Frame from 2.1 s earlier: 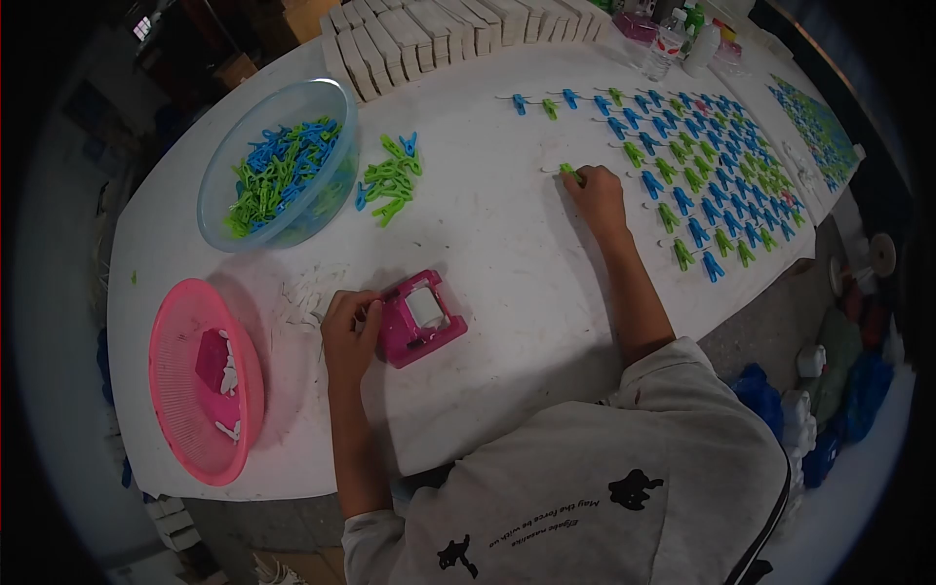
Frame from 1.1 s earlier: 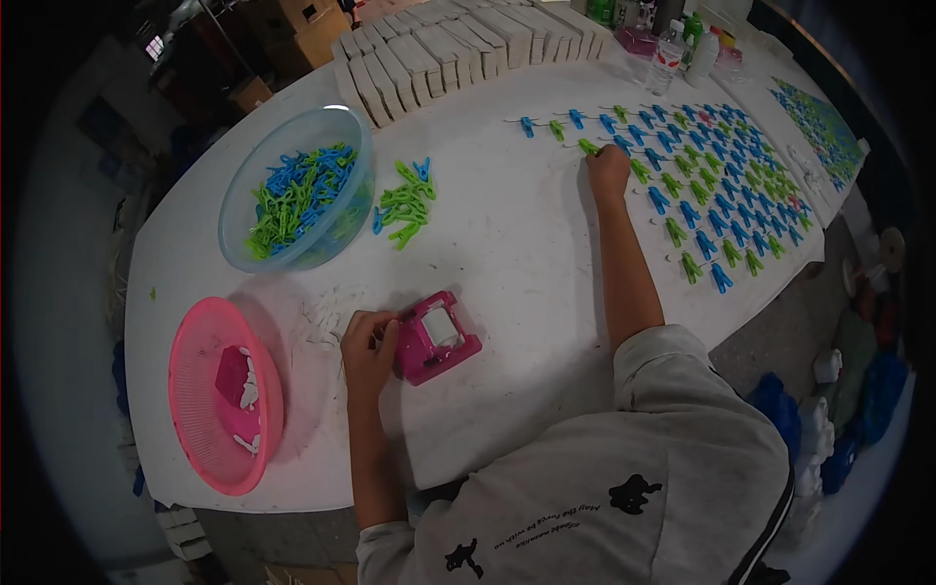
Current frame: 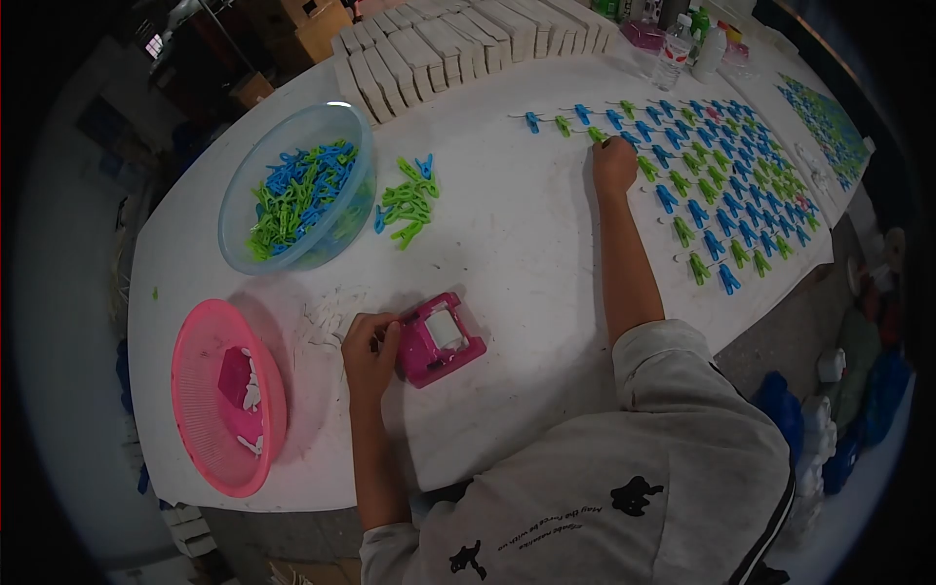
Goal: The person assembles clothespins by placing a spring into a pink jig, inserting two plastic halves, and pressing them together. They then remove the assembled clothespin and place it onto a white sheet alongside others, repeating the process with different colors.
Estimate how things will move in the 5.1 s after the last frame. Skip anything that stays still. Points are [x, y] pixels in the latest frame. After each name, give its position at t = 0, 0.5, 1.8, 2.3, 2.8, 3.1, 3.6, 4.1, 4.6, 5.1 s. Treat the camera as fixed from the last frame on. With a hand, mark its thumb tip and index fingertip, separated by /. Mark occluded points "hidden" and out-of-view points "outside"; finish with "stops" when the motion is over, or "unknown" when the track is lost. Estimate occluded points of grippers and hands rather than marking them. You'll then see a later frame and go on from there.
white fabric petal with wire: hidden hidden [337, 312] [406, 325] [415, 328] [422, 333] [432, 327] [420, 321] [385, 328] [363, 321]
left hand: [395, 325]/[393, 318] [379, 324]/[368, 304] [321, 336]/[313, 326] [392, 337]/[381, 327] [404, 337]/[394, 321] [402, 342]/[395, 327] [417, 340]/[418, 335] [423, 337]/[420, 331] [392, 335]/[388, 329] [362, 330]/[358, 323]
right hand: [598, 145]/[605, 151] [597, 145]/[605, 152] [458, 244]/[453, 231] [428, 326]/[415, 317] [435, 327]/[427, 319] [443, 325]/[431, 319] [460, 317]/[437, 319] [421, 324]/[389, 312] [389, 306]/[358, 289] [407, 256]/[391, 236]

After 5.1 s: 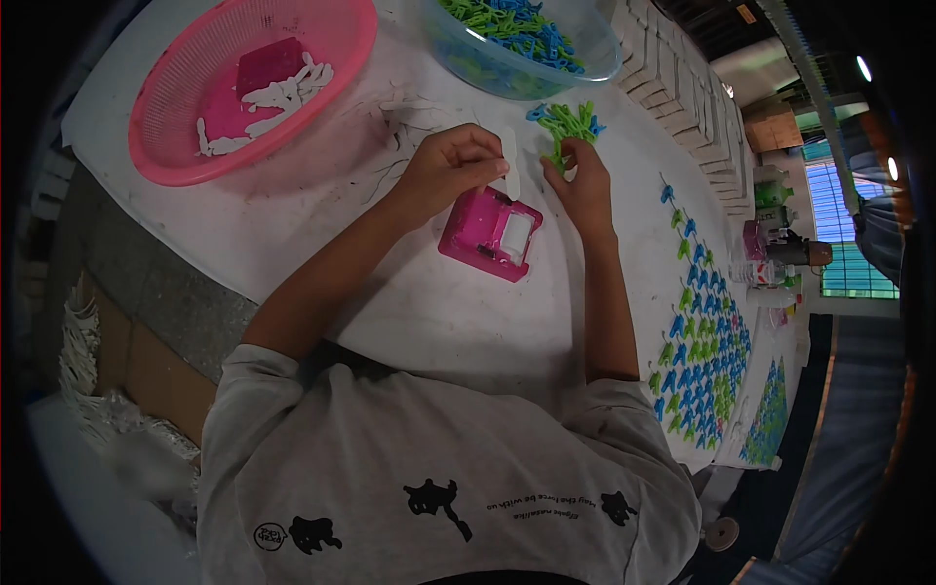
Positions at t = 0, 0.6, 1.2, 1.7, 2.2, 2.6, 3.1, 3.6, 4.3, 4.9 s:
green clothespin: [560, 158] [574, 222] [559, 222] [557, 222] [556, 219] [550, 229] [540, 223] [541, 227] [546, 240] [556, 246]
white fabric petal with wire: [510, 165] [529, 209] [533, 211] [533, 211] [533, 210] [528, 218] [521, 211] [518, 215] [527, 241] [538, 247]
left hand: [502, 169]/[501, 160] [519, 208]/[517, 199] [519, 217]/[521, 208] [520, 216]/[521, 205] [519, 211]/[521, 200] [519, 219]/[521, 208] [507, 212]/[507, 202] [499, 209]/[500, 200] [479, 182]/[479, 178] [478, 179]/[479, 176]
right hand: [550, 164]/[562, 141] [585, 229]/[600, 217] [566, 226]/[581, 209] [562, 227]/[579, 208] [562, 225]/[578, 205] [538, 240]/[544, 217] [526, 228]/[533, 208] [530, 236]/[530, 213] [541, 249]/[536, 230] [557, 253]/[553, 239]

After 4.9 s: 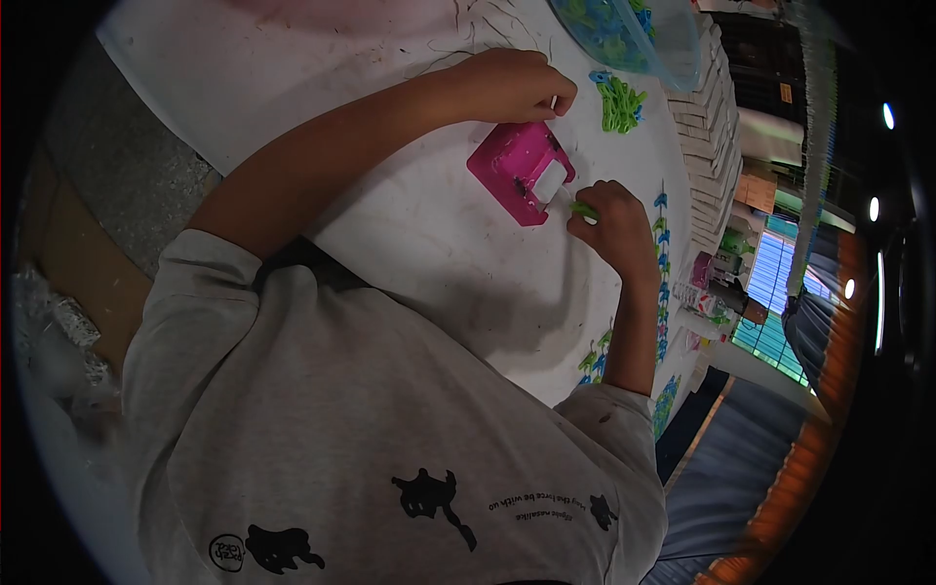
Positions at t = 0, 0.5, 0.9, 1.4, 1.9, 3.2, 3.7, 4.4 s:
green clothespin: [584, 211] [647, 186] [620, 188] [606, 181] [610, 183] [648, 226] stops
white fabric petal with wire: [565, 203] [640, 173] [615, 167] [622, 167] [631, 172] [653, 216] stops
left hand: [547, 113]/[548, 110] [595, 116]/[597, 112] [611, 159]/[631, 127] [607, 179]/[647, 127] [603, 168]/[644, 128] [571, 110]/[613, 75] [560, 90]/[591, 65] [563, 91]/[588, 67]
right hand: [581, 218]/[584, 203] [644, 197]/[664, 168] [611, 200]/[638, 194] [586, 198]/[612, 179] [591, 198]/[609, 181] [647, 232]/[644, 230] [653, 223]/[649, 230] [645, 225]/[642, 234]

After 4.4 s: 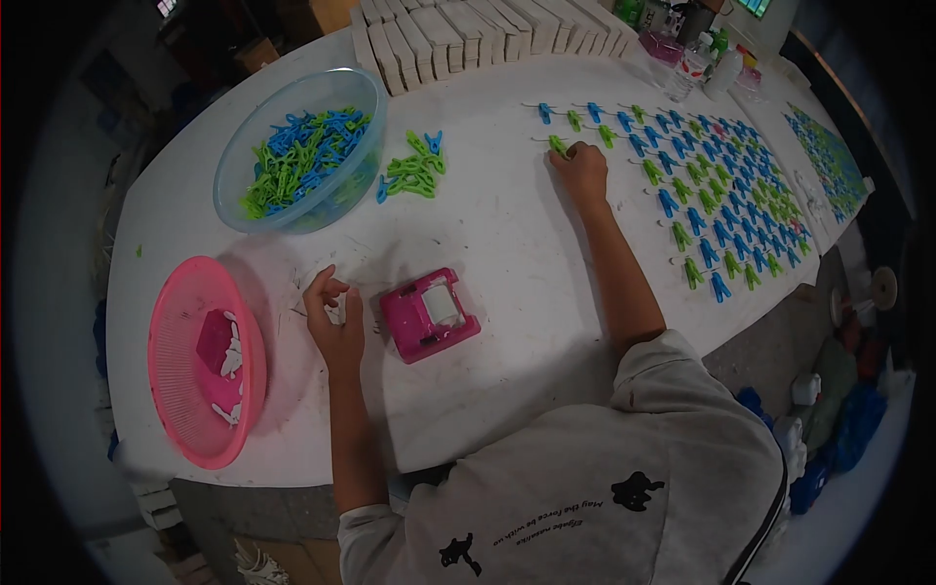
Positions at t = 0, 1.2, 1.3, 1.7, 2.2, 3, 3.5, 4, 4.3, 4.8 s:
white fabric petal with wire: hidden hidden hidden hidden [359, 280] [407, 297] [413, 300] [430, 300] [438, 297] [420, 294]
left hand: [352, 291]/[332, 268] [318, 293]/[306, 278] [304, 298]/[296, 287] [323, 307]/[317, 302] [366, 294]/[364, 284] [401, 308]/[392, 292] [401, 307]/[395, 293] [414, 311]/[409, 306] [419, 308]/[416, 304] [421, 309]/[417, 302]
right hand: [554, 153]/[567, 156] [558, 146]/[569, 150] [554, 147]/[567, 152] [559, 164]/[575, 179] [473, 226]/[481, 204] [425, 302]/[419, 288] [434, 302]/[423, 292] [451, 299]/[440, 294] [456, 290]/[440, 291] [417, 293]/[386, 273]

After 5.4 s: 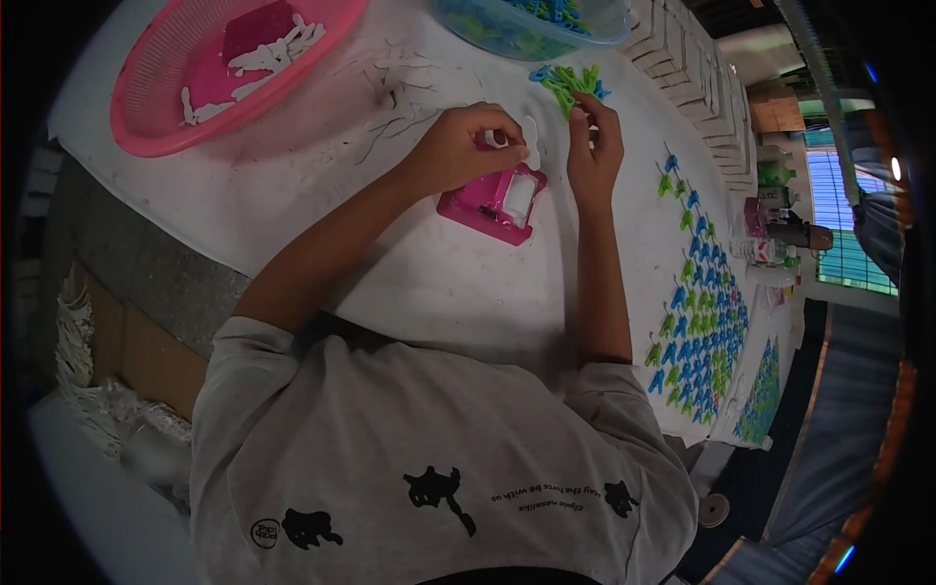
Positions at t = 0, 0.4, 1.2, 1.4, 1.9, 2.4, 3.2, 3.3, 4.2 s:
green clothespin: hidden [578, 129] [601, 179] [585, 180] [563, 178] stops
white fabric petal with wire: [531, 143] [513, 134] [534, 161] stops
left hand: [520, 157]/[516, 150] [512, 134]/[510, 128] [523, 161]/[522, 139] [526, 168]/[527, 144] [525, 177]/[529, 153] [523, 179]/[524, 155] stops
right hand: [568, 116]/[576, 95] [561, 126]/[577, 127] [608, 189]/[618, 168] [596, 189]/[605, 171] [571, 188]/[581, 168] unknown

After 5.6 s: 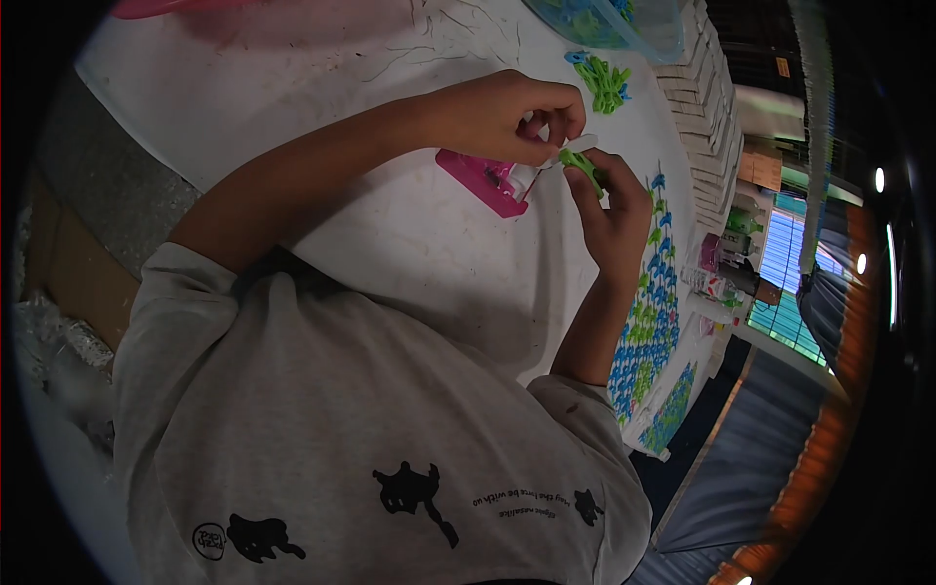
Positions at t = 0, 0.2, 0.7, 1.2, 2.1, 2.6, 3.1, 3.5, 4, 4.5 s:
green clothespin: [582, 168] [582, 166] [586, 156] [582, 162] [590, 162] [580, 170] [567, 170] [563, 177] [559, 184] [566, 195]
white fabric petal with wire: [573, 148] [573, 147] [581, 141] [575, 143] [582, 140] [564, 150] [545, 154] [537, 163] [535, 179] [540, 190]
left hand: [547, 152]/[560, 141] [548, 151]/[560, 138] [560, 144]/[584, 119] [545, 149]/[582, 119] [557, 143]/[576, 113] [533, 115]/[568, 95] [518, 106]/[529, 95] stops
right hand: [566, 171]/[577, 155] [568, 170]/[576, 154] [576, 165]/[584, 146] [571, 168]/[577, 150] [575, 159]/[581, 146] [562, 167]/[573, 152] [550, 168]/[560, 151] [547, 178]/[553, 158] [546, 187]/[550, 167] [557, 202]/[559, 184]

